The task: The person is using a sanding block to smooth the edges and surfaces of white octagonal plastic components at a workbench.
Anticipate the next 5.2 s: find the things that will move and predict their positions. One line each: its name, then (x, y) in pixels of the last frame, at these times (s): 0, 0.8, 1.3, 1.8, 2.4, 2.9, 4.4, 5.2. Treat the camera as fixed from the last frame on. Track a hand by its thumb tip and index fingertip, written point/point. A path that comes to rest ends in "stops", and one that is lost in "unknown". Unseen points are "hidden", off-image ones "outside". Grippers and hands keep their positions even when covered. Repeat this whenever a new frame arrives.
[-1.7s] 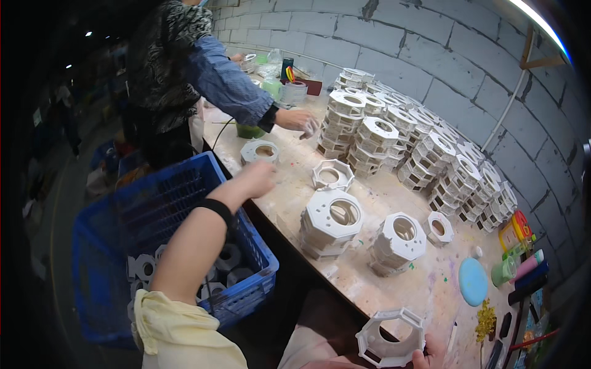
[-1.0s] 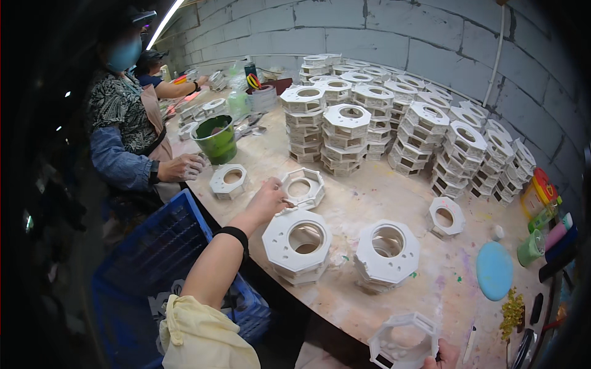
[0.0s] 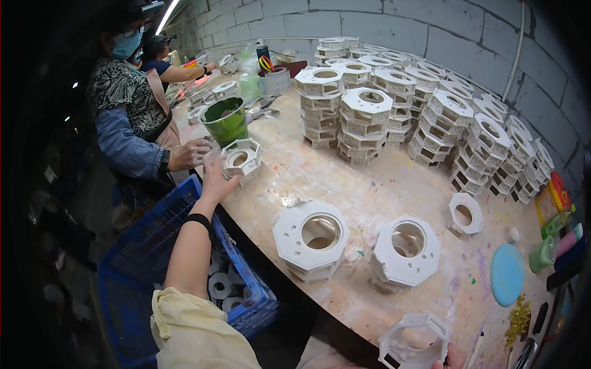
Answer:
white octagonal plastic component: (415, 342) (410, 344) (410, 347) (408, 350) (406, 347) (405, 354) (363, 368) outside
white octagonal plastic component: (241, 158) (252, 168) (253, 169) (239, 151) (248, 168) (245, 172) stops
white octagonal plastic component: (245, 171) (255, 181) (251, 187) stops
left hand: (235, 175)/(226, 159) (247, 197)/(234, 175) (244, 191)/(241, 177) (222, 156)/(225, 161) (228, 167)/(227, 177) (206, 169)/(202, 171) outside outside/(364, 366)
right hand: (434, 359)/(437, 346) (432, 361)/(434, 348) (431, 364)/(434, 350) (429, 366)/(432, 352) (428, 363)/(430, 351) (428, 367)/(430, 353) outside outside

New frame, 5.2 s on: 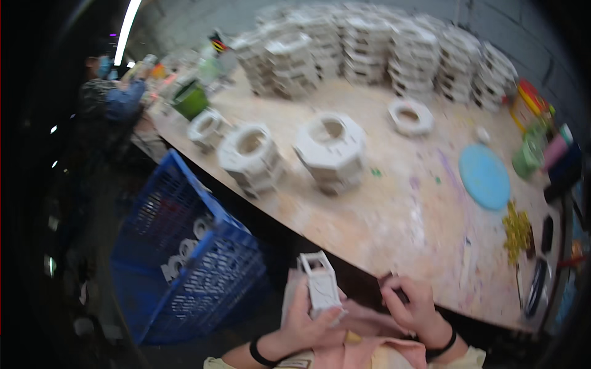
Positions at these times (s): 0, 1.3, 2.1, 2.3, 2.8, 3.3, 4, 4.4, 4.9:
white octagonal plastic component: (320, 283) (328, 306) (325, 304) (332, 307) (335, 309) (333, 312) (335, 311) (337, 314) (336, 316)
brown sanding block: (392, 287) (371, 324) (390, 308) (388, 297) (370, 321) (379, 306) (377, 310) (375, 311) (364, 321)
left hand: (339, 310)/(325, 276) (347, 340)/(349, 331) (343, 336)/(342, 327) (346, 335)/(341, 319) (349, 336)/(342, 303) (331, 331)/(341, 295) (320, 311)/(339, 288) (327, 306)/(339, 292) (328, 301)/(344, 293)
right hand: (384, 292)/(386, 289) (365, 323)/(366, 314) (379, 306)/(384, 296) (383, 296)/(388, 282) (363, 324)/(368, 306) (376, 304)/(374, 294) (372, 309)/(370, 299) (372, 315)/(376, 291) (356, 323)/(356, 309)

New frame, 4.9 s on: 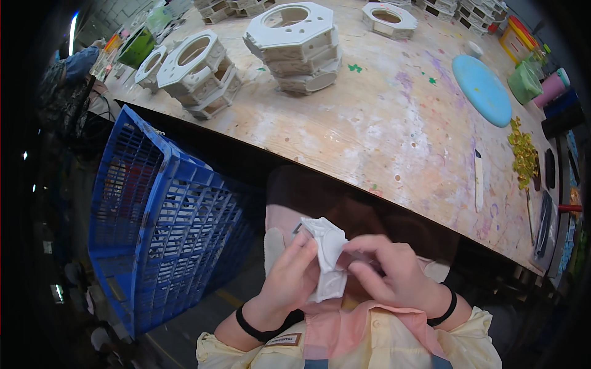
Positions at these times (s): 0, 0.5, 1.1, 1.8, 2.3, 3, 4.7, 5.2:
white octagonal plastic component: (323, 258) (329, 255) (329, 258) (332, 261) (348, 269) (347, 268) (333, 256) (324, 259)
brown sanding block: (363, 261) (372, 258) (362, 270) (361, 270) (380, 246) (379, 248) (377, 279) (382, 246)
left hand: (309, 239)/(329, 225) (345, 288)/(340, 240) (354, 297)/(351, 248) (354, 299)/(354, 253) (358, 309)/(359, 256) (355, 307)/(358, 260) (349, 300)/(338, 242) (338, 294)/(330, 235)
right hand: (352, 266)/(349, 246) (374, 255)/(371, 240) (359, 278)/(360, 254) (358, 274)/(357, 257) (371, 253)/(376, 232) (371, 248)/(376, 233) (367, 288)/(368, 269) (378, 249)/(384, 230)

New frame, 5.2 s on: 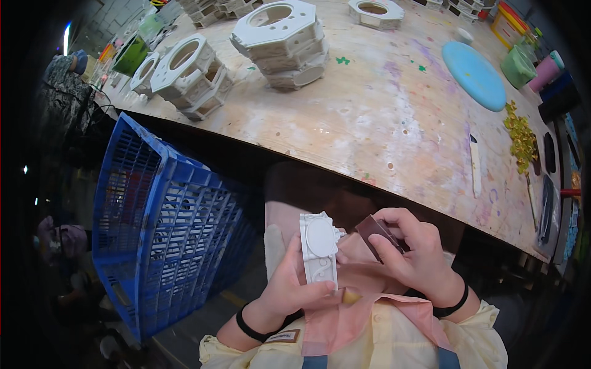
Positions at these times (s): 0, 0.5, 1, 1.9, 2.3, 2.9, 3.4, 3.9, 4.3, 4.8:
white octagonal plastic component: (319, 251) (312, 247) (308, 251) (310, 253) (309, 257) (306, 269) (176, 242) (109, 80) (133, 65) (139, 63)
brown sanding block: (378, 235) (372, 244) (362, 256) (374, 243) (366, 227) (362, 228) (359, 229) (406, 185) (411, 180) (406, 182)
left hand: (335, 286)/(325, 227) (308, 253)/(310, 217) (318, 256)/(306, 219) (301, 249)/(299, 219) (291, 250)/(309, 218) (255, 242)/(311, 237) (197, 242)/(189, 201) (115, 95)/(121, 100) (134, 80)/(138, 90) (120, 82)/(111, 94)
right hand: (373, 238)/(378, 219) (365, 248)/(371, 226) (357, 258)/(359, 237) (375, 231)/(372, 218) (364, 231)/(359, 222) (341, 251)/(335, 249) (343, 231)/(341, 229) (412, 179)/(403, 178) (420, 182)/(410, 179) (413, 176)/(403, 173)

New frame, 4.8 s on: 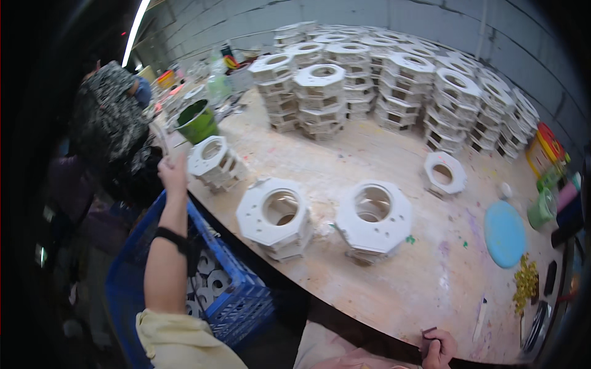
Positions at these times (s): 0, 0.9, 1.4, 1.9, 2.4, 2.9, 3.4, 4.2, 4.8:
white octagonal plastic component: (374, 216) (384, 222) outside outside (344, 364) (350, 362) (367, 358) (340, 363) (361, 363)
brown sanding block: (428, 339) (427, 343) (416, 351) (405, 358) (395, 365) outside outside (390, 367) outside
left hand: (183, 153)/(170, 157) (376, 270)/(395, 232) outside (321, 365)/(357, 361) outside/(344, 355) outside/(357, 358) (371, 363)/(376, 352) (332, 368)/(345, 351) outside/(364, 352)
right hand: (434, 337)/(428, 333) (430, 339)/(425, 336) (405, 367)/(399, 357) outside (396, 363)/(393, 360) outside/(379, 362) (407, 355)/(402, 354) (384, 368)/(383, 360) outside/(371, 366)

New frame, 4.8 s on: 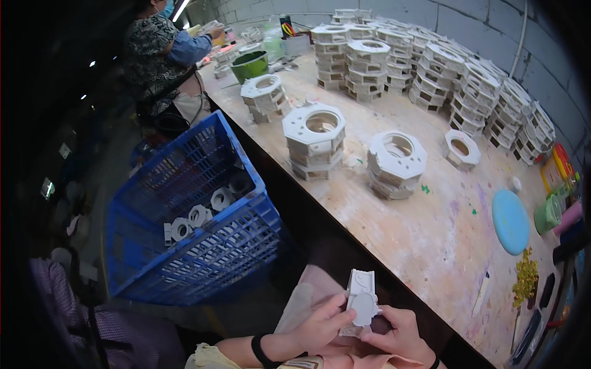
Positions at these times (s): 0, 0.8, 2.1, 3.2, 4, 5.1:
white octagonal plastic component: (360, 303) (418, 292) (431, 289) (442, 281) hidden (439, 275)
brown sanding block: (380, 324) hidden hidden hidden hidden (431, 305)
stack of white octagonal components: (314, 140) (314, 140) (371, 161) (407, 174) stops
left hand: (351, 313)/(364, 295) (290, 133)/(287, 129) (339, 145)/(357, 149) (300, 140)/(281, 122) (301, 144)/(286, 135) (282, 132)/(278, 126)
right hand: (360, 334)/(368, 312) (403, 328)/(415, 305) (410, 324)/(430, 301) (431, 313)/(459, 289) unknown

